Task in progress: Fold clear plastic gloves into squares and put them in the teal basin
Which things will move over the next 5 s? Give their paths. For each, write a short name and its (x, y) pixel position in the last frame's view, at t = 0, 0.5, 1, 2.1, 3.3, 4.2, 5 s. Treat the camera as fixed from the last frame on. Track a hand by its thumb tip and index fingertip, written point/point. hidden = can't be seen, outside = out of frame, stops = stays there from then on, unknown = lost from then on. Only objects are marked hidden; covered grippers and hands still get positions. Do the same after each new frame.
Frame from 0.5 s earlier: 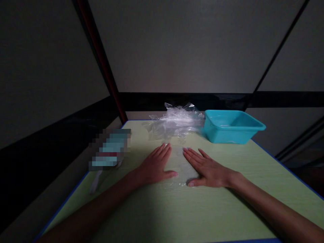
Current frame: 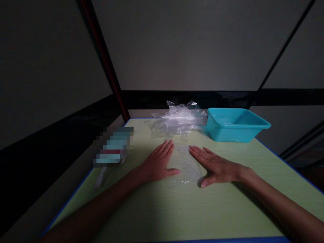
left hand: (179, 173)/(174, 146) (164, 143)/(171, 139) (164, 142)/(173, 143) (164, 142)/(173, 144) (177, 151)/(191, 159) (185, 188)/(197, 165) (187, 188)/(199, 170)
right hand: (201, 188)/(190, 151) (207, 190)/(207, 188) (206, 180)/(214, 187) (206, 183)/(206, 189) (207, 182)/(201, 186) (205, 169)/(201, 171) (206, 169)/(204, 172)

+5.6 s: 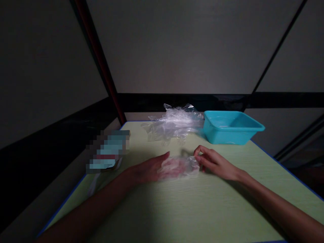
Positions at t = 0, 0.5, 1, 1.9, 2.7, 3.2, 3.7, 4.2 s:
left hand: (171, 152)/(186, 167) (168, 146)/(183, 160) (168, 146)/(182, 161) (162, 148)/(174, 161) (176, 164)/(177, 152) (194, 184)/(185, 159) (180, 182)/(175, 160) (180, 183)/(175, 160)
right hand: (196, 158)/(196, 161) (191, 159)/(192, 152) (190, 168)/(185, 151) (184, 181)/(182, 157) (184, 181)/(182, 157) unknown

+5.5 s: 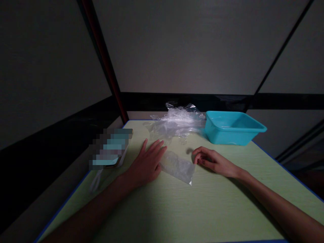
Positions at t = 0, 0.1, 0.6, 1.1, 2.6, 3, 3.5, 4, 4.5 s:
left hand: (155, 164)/(167, 149) (153, 160)/(163, 147) (181, 185)/(193, 168) (182, 188)/(192, 168) (185, 195)/(194, 173) (185, 198)/(196, 176) (181, 205)/(195, 186) (176, 185)/(185, 166) (172, 180)/(179, 162)
right hand: (199, 161)/(193, 157) (198, 164)/(193, 161) (197, 169)/(197, 173) (199, 172)/(194, 175) (203, 171)/(195, 175) (202, 171)/(195, 175) (202, 171)/(195, 174) (200, 171)/(193, 173) (196, 170)/(198, 171)

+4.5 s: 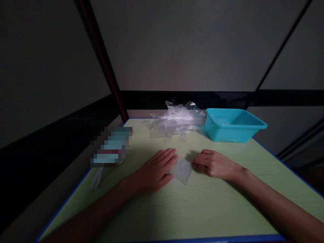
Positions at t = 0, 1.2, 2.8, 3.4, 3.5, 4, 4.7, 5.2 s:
clear plastic glove: (179, 168) (179, 177) (182, 166) (181, 165) (181, 164) (179, 163) (179, 163) (175, 164)
left hand: (172, 177)/(179, 159) (172, 164)/(181, 159) (178, 172)/(182, 178) (176, 163)/(167, 173) (176, 162)/(168, 172) (179, 161)/(180, 162) (172, 160)/(170, 157) (171, 160)/(170, 157)
right hand: (195, 167)/(198, 168) (196, 201)/(196, 198) (194, 180)/(194, 172) (189, 172)/(192, 174) (189, 170)/(194, 173) (182, 161)/(187, 164) (182, 158)/(184, 158) (176, 175)/(173, 153)

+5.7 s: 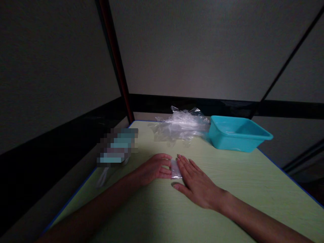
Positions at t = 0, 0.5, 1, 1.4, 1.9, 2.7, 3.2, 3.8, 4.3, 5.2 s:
left hand: (173, 163)/(172, 158) (173, 169)/(179, 158) (180, 181)/(180, 163) (185, 187)/(178, 163) (185, 190)/(177, 163) (191, 200)/(183, 165) unknown

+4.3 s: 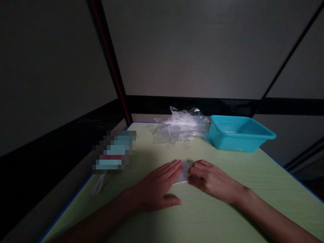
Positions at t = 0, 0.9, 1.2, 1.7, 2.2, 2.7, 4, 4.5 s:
clear plastic glove: (183, 171) (181, 168) (184, 167) (183, 166) (193, 153) (175, 166) (187, 164) (232, 129)
left hand: (181, 206)/(184, 170) (176, 182)/(185, 169) (180, 169)/(175, 179) (180, 162)/(182, 164) (182, 168)/(182, 172) unknown
right hand: (190, 180)/(192, 183) (190, 170)/(188, 174) (190, 160)/(189, 161) (187, 166)/(183, 158) (196, 154)/(200, 138) (187, 185)/(170, 180) (191, 161)/(183, 156) (236, 128)/(231, 121)

